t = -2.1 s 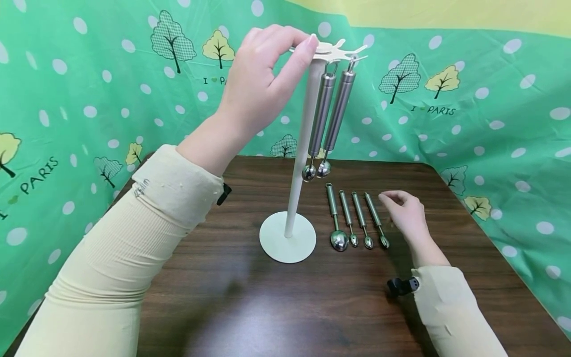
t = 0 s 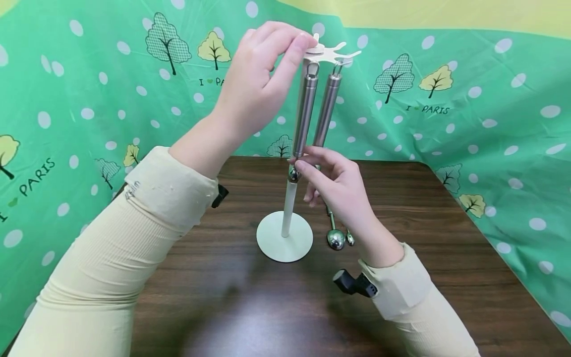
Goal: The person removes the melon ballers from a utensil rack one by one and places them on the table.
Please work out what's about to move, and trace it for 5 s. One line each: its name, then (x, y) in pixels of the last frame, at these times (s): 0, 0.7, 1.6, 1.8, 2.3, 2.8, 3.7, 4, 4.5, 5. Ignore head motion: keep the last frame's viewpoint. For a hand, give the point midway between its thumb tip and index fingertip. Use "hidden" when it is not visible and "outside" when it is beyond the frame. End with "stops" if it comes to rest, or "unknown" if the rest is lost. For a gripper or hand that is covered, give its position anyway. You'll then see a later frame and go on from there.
steel melon baller with oval scoop: (302, 123) (308, 128) (340, 144) (347, 146) (364, 158) (370, 169) (377, 185) (383, 193) (386, 207) (386, 215)
right hand: (308, 157) (306, 160) (338, 173) (346, 173) (360, 179) (366, 185) (382, 193) (392, 198) (396, 211) (396, 221)

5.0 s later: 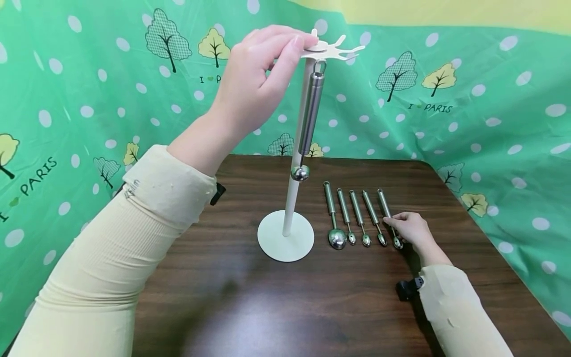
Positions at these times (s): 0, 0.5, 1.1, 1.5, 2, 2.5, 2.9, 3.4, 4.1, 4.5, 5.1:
steel melon baller with round scoop: (310, 122) (310, 122) (310, 122) (310, 122) (310, 122) (310, 122) (302, 124) (309, 131) (372, 156) (398, 170) (411, 191)
right hand: (397, 220) (395, 220) (396, 205) (377, 180) (344, 164) (314, 157) (302, 150) (309, 157) (371, 173) (400, 180) (417, 198)

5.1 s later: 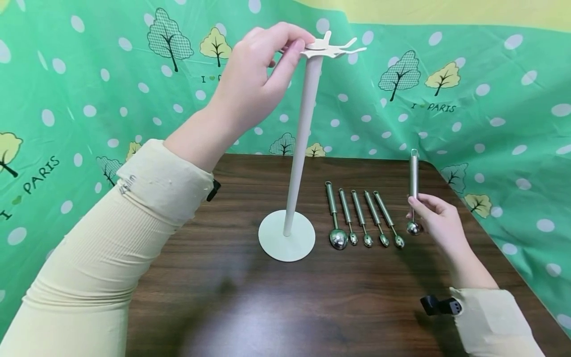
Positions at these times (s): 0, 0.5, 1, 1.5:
steel melon baller with round scoop: (414, 191) (411, 208) (402, 217) hidden
right hand: (420, 198) (420, 213) (411, 221) unknown

